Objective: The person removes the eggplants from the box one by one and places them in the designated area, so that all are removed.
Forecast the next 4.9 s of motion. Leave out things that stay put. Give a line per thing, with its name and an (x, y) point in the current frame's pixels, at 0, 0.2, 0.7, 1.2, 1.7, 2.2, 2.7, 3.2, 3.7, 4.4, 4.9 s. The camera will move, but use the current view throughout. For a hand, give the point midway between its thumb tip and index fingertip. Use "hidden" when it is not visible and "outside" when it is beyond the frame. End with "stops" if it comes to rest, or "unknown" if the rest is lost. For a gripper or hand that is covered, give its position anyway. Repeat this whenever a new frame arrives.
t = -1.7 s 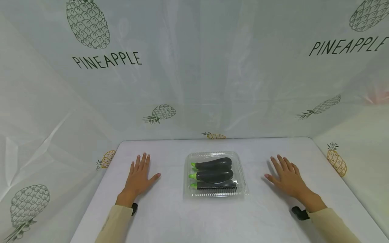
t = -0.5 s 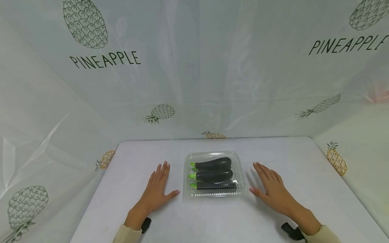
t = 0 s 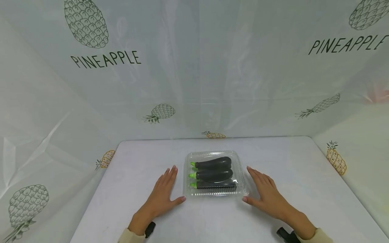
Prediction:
left hand: (181, 185) (184, 187) (190, 189) stops

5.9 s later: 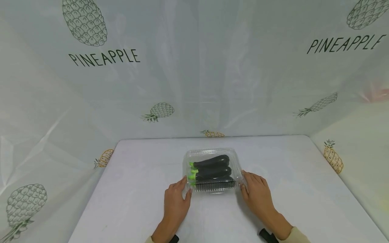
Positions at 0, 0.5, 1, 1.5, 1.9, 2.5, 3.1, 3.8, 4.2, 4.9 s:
clear plastic clamshell box: (212, 171) (213, 172) (214, 172) (213, 172) (214, 175) (214, 179) (215, 182) stops
left hand: (189, 186) (187, 183) (186, 180) (187, 185) (186, 190) (187, 196) (187, 199) (187, 200) (186, 203) (189, 198)
right hand: (244, 180) (246, 174) (247, 165) (246, 158) (245, 153) (242, 153) (241, 158) (242, 163) (242, 166) (239, 168)

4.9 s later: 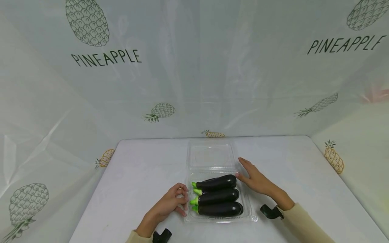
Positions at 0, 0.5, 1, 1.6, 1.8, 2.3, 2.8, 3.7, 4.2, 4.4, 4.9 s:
dark purple eggplant: (219, 209) (219, 209) (219, 209) (219, 209) (220, 205) (220, 205) (223, 197) (248, 172) (260, 159) (263, 156) (265, 154)
right hand: (240, 168) (239, 175) (231, 197) (231, 209) (232, 210) (233, 208) (240, 198) (264, 174) (277, 162) (279, 160) (282, 158)

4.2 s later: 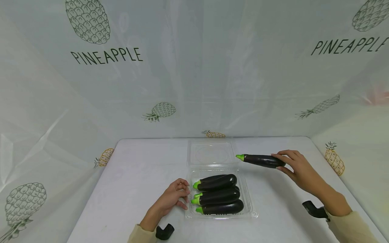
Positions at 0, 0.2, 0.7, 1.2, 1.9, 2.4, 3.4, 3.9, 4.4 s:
right hand: (279, 164) (280, 162) (283, 160) (281, 159) (276, 158) (274, 157) (265, 162) (254, 173) (243, 187)

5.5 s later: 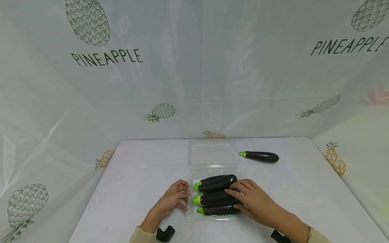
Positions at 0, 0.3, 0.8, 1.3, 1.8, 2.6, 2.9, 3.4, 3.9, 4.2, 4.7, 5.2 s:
dark purple eggplant: (218, 198) (218, 197) (220, 198) (229, 188) (253, 171) (270, 164) (272, 166) (269, 168) (268, 167) (267, 165) (265, 162) (264, 162)
right hand: (232, 202) (232, 201) (234, 200) (243, 189) (269, 174) (287, 170) (287, 171) (284, 172) (283, 171) (282, 169) (280, 166) (278, 168)

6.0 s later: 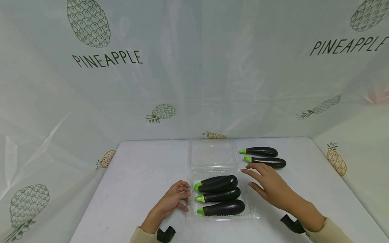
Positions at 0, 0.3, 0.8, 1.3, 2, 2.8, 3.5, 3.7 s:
dark purple eggplant: (218, 184) (218, 184) (218, 184) (217, 185) (217, 186) (228, 178) (248, 172) (254, 170)
right hand: (246, 179) (236, 184) (227, 189) (226, 189) (228, 188) (243, 180) (261, 174) (267, 173)

